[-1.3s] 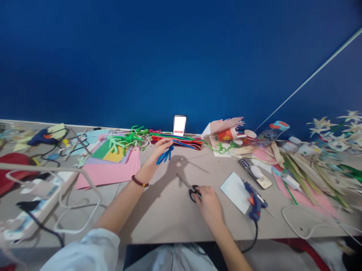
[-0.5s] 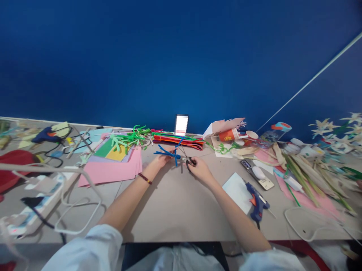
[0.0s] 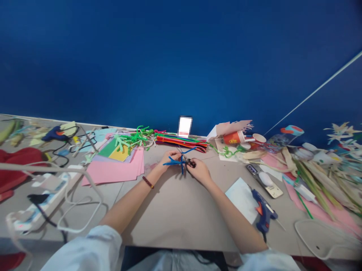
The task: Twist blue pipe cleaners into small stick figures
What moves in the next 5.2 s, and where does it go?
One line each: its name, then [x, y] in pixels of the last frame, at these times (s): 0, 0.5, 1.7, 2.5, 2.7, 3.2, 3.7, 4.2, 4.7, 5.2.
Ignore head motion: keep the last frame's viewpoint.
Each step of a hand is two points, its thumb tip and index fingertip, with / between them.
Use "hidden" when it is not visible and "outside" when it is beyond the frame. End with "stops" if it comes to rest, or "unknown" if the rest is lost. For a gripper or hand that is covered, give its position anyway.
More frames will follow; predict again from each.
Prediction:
blue pipe cleaner stick figure: [179, 162] [180, 162] [181, 167] [178, 164] [178, 164] [179, 164] [183, 164] [192, 168] [195, 170] [195, 170]
black-handled scissors: [188, 163] [189, 164] [195, 160] [193, 164] [191, 165] [189, 168] stops
left hand: [183, 155]/[181, 158] [183, 156]/[183, 158] [178, 158]/[177, 159] [175, 156]/[173, 155] [175, 156]/[173, 154] [176, 156]/[173, 155] [177, 157]/[175, 156] [185, 164]/[184, 162] [185, 165]/[189, 164] [184, 166]/[187, 165]
right hand: [187, 165]/[190, 168] [186, 166]/[190, 169] [192, 163]/[195, 166] [194, 165]/[194, 162] [192, 166]/[194, 160] [191, 168]/[191, 161] [200, 158]/[190, 157] [190, 162]/[190, 161] [189, 162]/[189, 162] [187, 164]/[187, 163]

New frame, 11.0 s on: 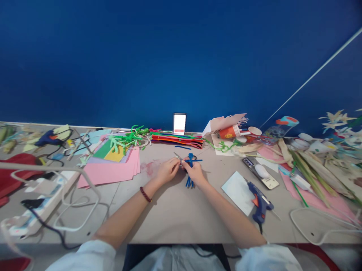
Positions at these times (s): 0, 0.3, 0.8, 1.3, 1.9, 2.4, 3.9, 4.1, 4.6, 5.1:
blue pipe cleaner stick figure: [191, 166] [190, 166] [190, 166] [188, 165] [187, 165] [185, 165] [175, 160] stops
left hand: [178, 164]/[181, 167] [179, 164]/[181, 168] [180, 162]/[180, 168] [179, 159]/[178, 166] [181, 161]/[180, 163] [181, 161]/[180, 161] [175, 157]/[174, 152] stops
right hand: [182, 162]/[183, 162] [182, 162]/[183, 162] [183, 161]/[183, 163] [184, 160]/[184, 158] [184, 159]/[185, 161] [184, 160]/[184, 159] [185, 150]/[184, 151] [185, 150]/[184, 150] [187, 148]/[186, 147] [190, 145]/[187, 144]

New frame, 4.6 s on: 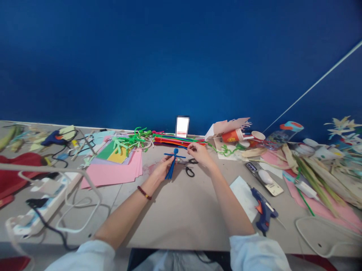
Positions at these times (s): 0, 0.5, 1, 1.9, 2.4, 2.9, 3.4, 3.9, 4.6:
short blue pipe cleaner piece: [186, 148] [190, 148] [186, 153] [191, 147] [185, 152] [183, 153] [183, 154] [185, 155] [169, 147]
left hand: [175, 156]/[173, 156] [177, 158]/[176, 156] [177, 158]/[176, 158] [178, 161]/[175, 157] [180, 162]/[177, 154] [178, 161]/[178, 158] [179, 160]/[179, 158] [181, 163]/[181, 161] [177, 160]/[177, 159]
right hand: [189, 151]/[188, 150] [193, 148]/[190, 147] [190, 151]/[187, 153] [194, 146]/[191, 147] [188, 151]/[185, 152] [188, 152]/[185, 153] [188, 152]/[184, 153] [188, 153]/[183, 157] [185, 152]/[179, 149]

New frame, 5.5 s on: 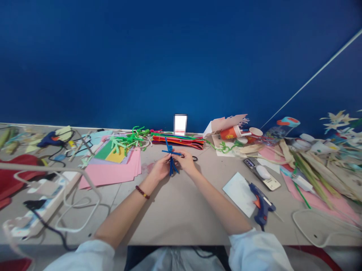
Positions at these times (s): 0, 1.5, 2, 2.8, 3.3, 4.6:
short blue pipe cleaner piece: [167, 144] [160, 151] [161, 151] [160, 155] stops

